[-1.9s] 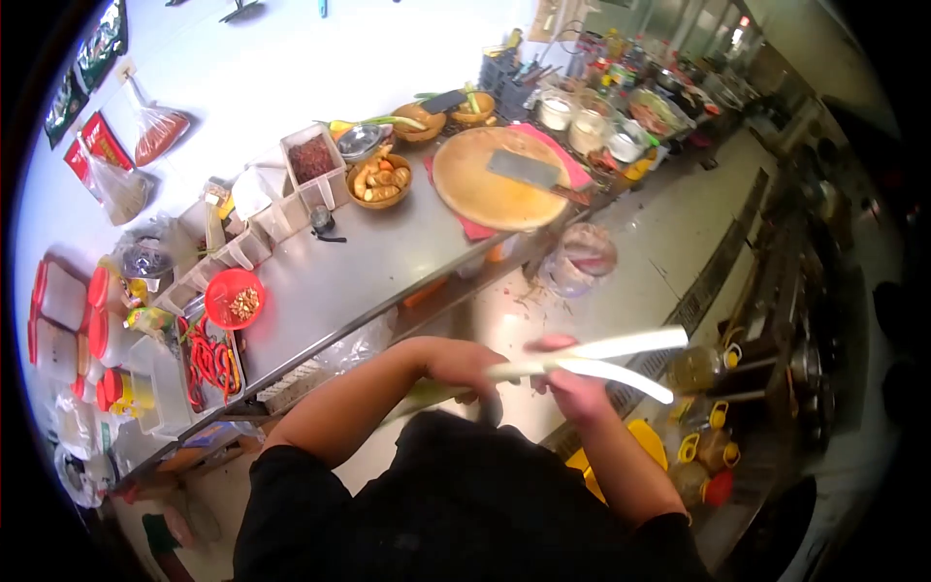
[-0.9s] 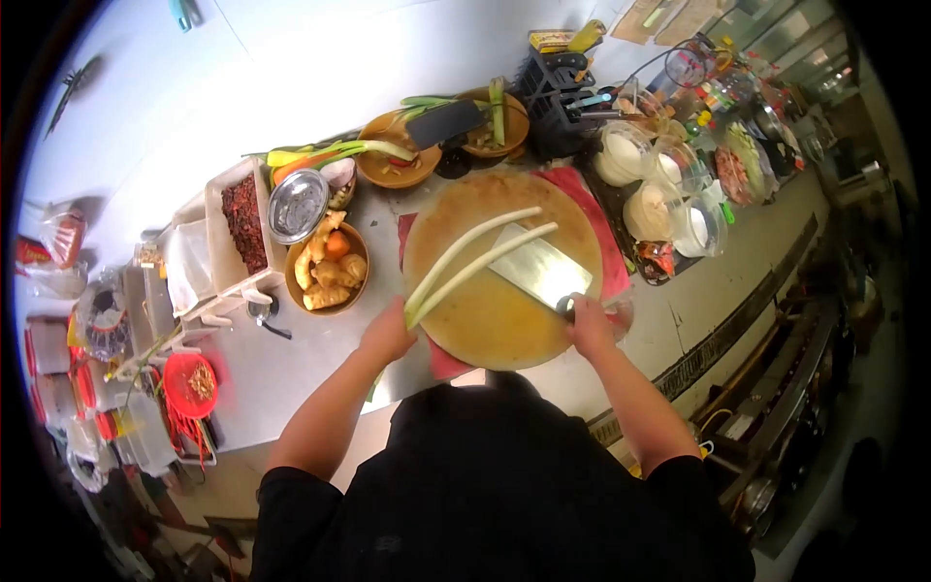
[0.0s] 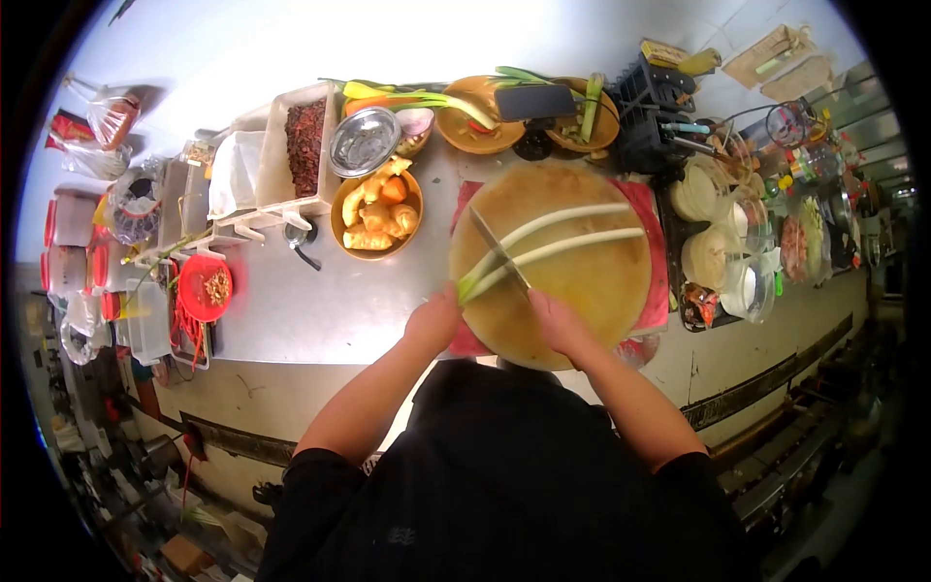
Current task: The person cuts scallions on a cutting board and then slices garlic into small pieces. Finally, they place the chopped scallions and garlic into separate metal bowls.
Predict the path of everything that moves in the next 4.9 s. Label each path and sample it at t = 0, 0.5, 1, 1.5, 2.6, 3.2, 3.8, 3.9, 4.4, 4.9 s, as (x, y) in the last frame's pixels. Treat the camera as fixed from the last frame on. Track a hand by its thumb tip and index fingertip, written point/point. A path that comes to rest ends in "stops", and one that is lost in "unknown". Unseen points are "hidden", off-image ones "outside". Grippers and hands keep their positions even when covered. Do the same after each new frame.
steel cleaver with wooden handle: (500, 250) (510, 274) (514, 286) (511, 280) (529, 287) (555, 300) (568, 298) (569, 298) (574, 298) (581, 300)
long white scallion stalk: (556, 247) (585, 236) stops
curved white scallion stalk: (541, 223) (568, 215) stops
black smartphone: (534, 102) (534, 102) (534, 102) (534, 102) (541, 102) (535, 103) (718, 119) (726, 112) (692, 124) (680, 119)
bunch of leafy green scallion tops: (464, 291) (436, 269) (454, 106) (398, 89) (387, 91) stops
left hand: (459, 314)/(449, 297) (408, 295)/(413, 270) (436, 105)/(447, 96) (436, 86)/(440, 80) (516, 129)/(507, 87) (510, 128)/(505, 99) (675, 144)/(691, 113) (696, 134)/(696, 110) (680, 135)/(665, 109) (607, 175)/(594, 156)
right hand: (531, 299)/(530, 306) (548, 320)/(542, 324) (545, 328)/(545, 321) (540, 333)/(543, 322) (559, 343)/(559, 330) (575, 357)/(574, 348) (582, 355)/(576, 350) (584, 355)/(580, 349) (584, 355)/(580, 348) (594, 356)/(588, 348)

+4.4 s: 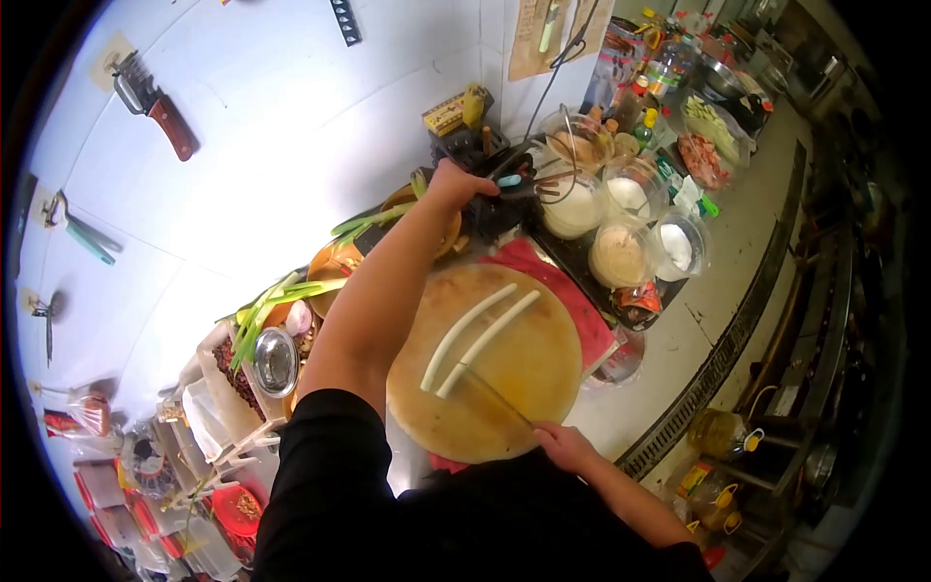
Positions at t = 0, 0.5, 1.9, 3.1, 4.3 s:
steel cleaver with wooden handle: (498, 396) (506, 392) (537, 368) (505, 369) (505, 369)
pale green scallion piece: (374, 220) (374, 220) (379, 197) (457, 382) (455, 380)
short green scallion piece: (420, 186) (420, 186) (435, 216) (473, 445) (489, 407)
left hand: (498, 192)/(478, 170) (458, 281)/(441, 267) (437, 218)/(440, 210) (473, 403)/(467, 393) (412, 369)/(434, 375)
right hand: (537, 434)/(535, 425) (547, 427)/(543, 420) (572, 411)/(564, 408) (486, 429)/(484, 400) (542, 417)/(541, 393)

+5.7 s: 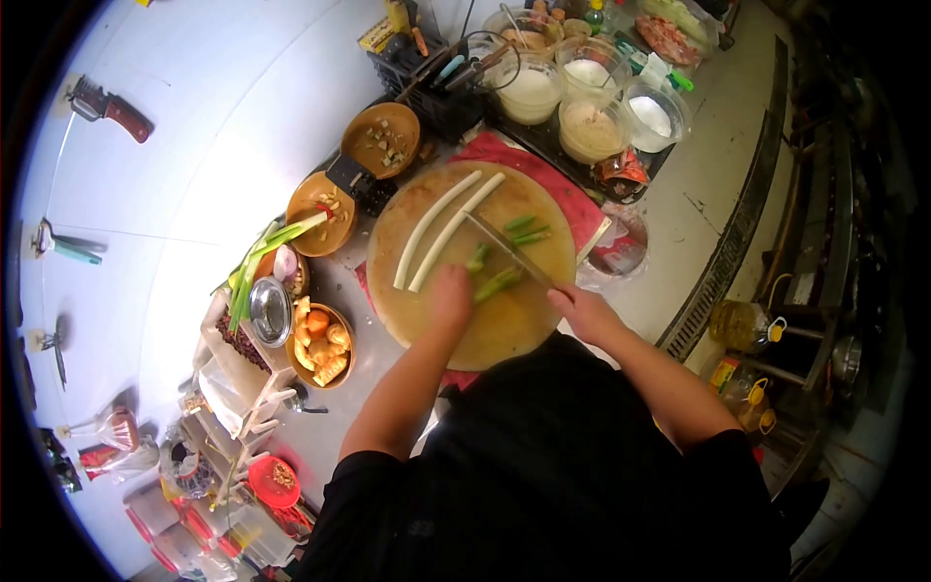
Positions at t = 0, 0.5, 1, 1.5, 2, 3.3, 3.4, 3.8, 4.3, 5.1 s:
steel cleaver with wooden handle: (509, 250) (539, 291) (529, 251) (602, 281) (517, 254) stops
pale green scallion piece: (474, 263) (449, 289) (449, 289) (459, 279) (485, 263) (426, 245) (400, 239) (505, 275) (512, 285) (451, 265)
short green scallion piece: (496, 285) (502, 279) (494, 293) (474, 316) stops
left hand: (466, 284)/(466, 279) (491, 307)/(499, 293) (486, 309)/(486, 307) (452, 305)/(450, 292) (493, 295)/(470, 282) (416, 235)/(430, 222) (387, 235)/(402, 219) (500, 283)/(508, 262) (511, 295)/(516, 265) (432, 242)/(448, 237)
right hand: (553, 294)/(558, 289) (593, 339)/(592, 337) (568, 290)/(560, 310) (628, 314)/(622, 315) (543, 300)/(546, 273) (530, 366)/(536, 349) (548, 372)/(553, 359) (544, 283)/(535, 258) (531, 305)/(531, 290) (550, 355)/(556, 350)

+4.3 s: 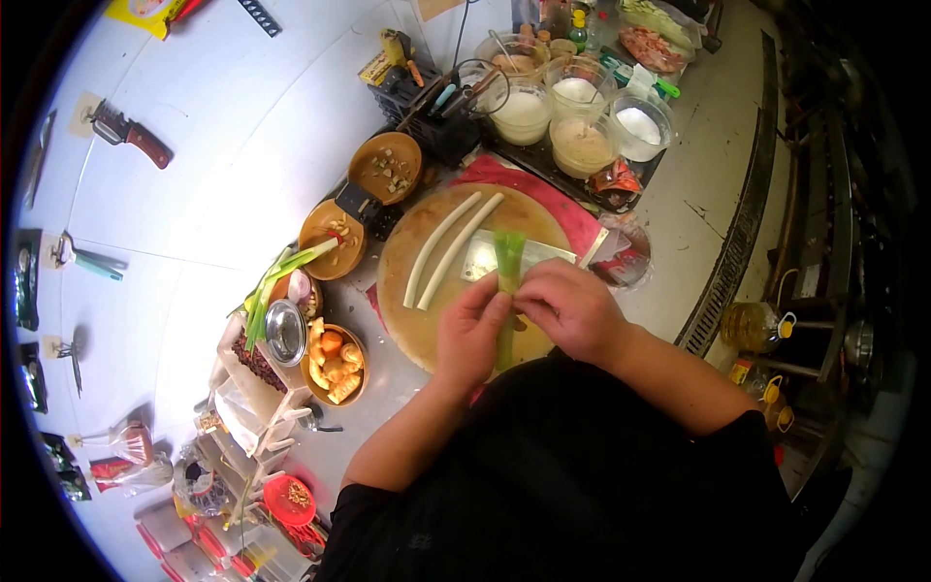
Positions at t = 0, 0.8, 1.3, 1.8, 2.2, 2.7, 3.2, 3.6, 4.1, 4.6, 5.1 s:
steel cleaver with wooden handle: (527, 256) (527, 256) (527, 256) (527, 256) (527, 256) (527, 256) (527, 256) (506, 258) (478, 300) (455, 322) (440, 327)
pale green scallion piece: (508, 288) (451, 273) (475, 273) (502, 287) (478, 276) (427, 288) (446, 315) (454, 305) (471, 325) (461, 327) (458, 331)
left hand: (507, 298)/(511, 271) (434, 255)/(448, 250) (456, 258)/(468, 251) (503, 287)/(514, 271) (436, 270)/(455, 255) (408, 290)/(397, 274) (434, 328)/(429, 318) (471, 339)/(464, 323) (482, 338)/(485, 322) stops
right hand: (524, 304)/(522, 289) (544, 348)/(549, 342) (553, 279)/(553, 274) (519, 286)/(518, 290) (551, 266)/(544, 269) (666, 246)/(660, 254) (601, 259)/(607, 243) (577, 303)/(568, 270) (571, 312)/(573, 313) (559, 314)/(561, 311) (549, 321)/(557, 321)

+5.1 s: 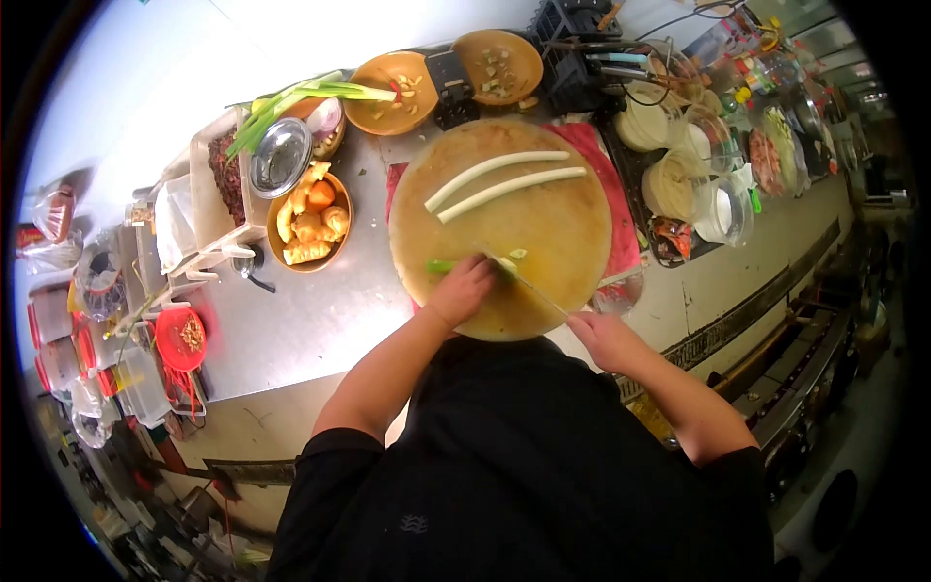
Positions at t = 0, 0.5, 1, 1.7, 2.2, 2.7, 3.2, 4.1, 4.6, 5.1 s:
steel cleaver with wooden handle: (521, 281) (502, 273) (473, 270) (425, 249) (394, 250) (383, 253) (362, 259) (426, 247) (403, 266) (377, 258)
pale green scallion piece: (463, 266) (453, 268) (438, 273) (422, 276) (483, 266) (486, 266) (479, 266) (492, 253) (484, 253) (484, 253)
left hand: (480, 288)/(491, 275) (477, 289)/(485, 278) (471, 290)/(477, 279) (458, 291)/(465, 280) (447, 293)/(452, 284) (445, 300)/(451, 287) (439, 299)/(444, 286) (463, 288)/(469, 274) (440, 289)/(451, 274) (440, 291)/(448, 280)
right hand: (571, 322)/(570, 323) (560, 318)/(561, 323) (538, 318)/(544, 324) (501, 296)/(509, 304) (483, 293)/(490, 298) (474, 292)/(482, 300) (458, 291)/(468, 301) (518, 298)/(522, 301) (500, 314)/(506, 318) (478, 306)/(486, 312)

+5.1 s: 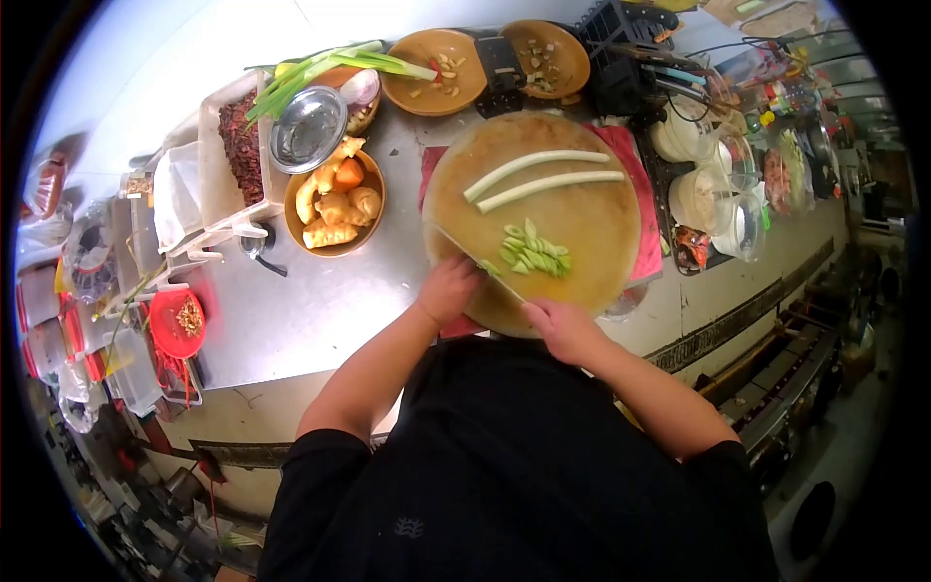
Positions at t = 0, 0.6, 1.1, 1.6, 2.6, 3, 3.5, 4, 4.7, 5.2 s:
steel cleaver with wooden handle: (474, 262) (460, 251) (465, 253) (615, 278) (628, 108) (622, 224) (578, 269) (586, 266) (581, 281) (572, 289)
long white scallion stalk: (550, 182) (550, 182) (550, 182) (550, 182) (550, 182) (550, 182) (561, 235) (587, 227) (540, 267) (517, 253)
pale green scallion piece: (534, 250) (534, 250) (534, 250) (556, 261) (553, 64) (540, 60) stops
left hand: (474, 285)/(482, 274) (467, 287)/(475, 275) (465, 284)/(475, 274) (550, 281)/(549, 230) (543, 23)/(536, 30) (582, 103)/(577, 101) (511, 265)/(528, 245) (536, 229)/(541, 207) (528, 279)/(544, 261) (531, 275)/(542, 263)
right hand: (526, 307)/(527, 311) (504, 287)/(509, 294) (501, 292)/(503, 295) (640, 319)/(625, 358) (661, 176)/(645, 210) (641, 291)/(627, 292) (611, 329)/(603, 328) (611, 332)/(603, 328) (612, 340)/(605, 338) (612, 347)/(608, 342)

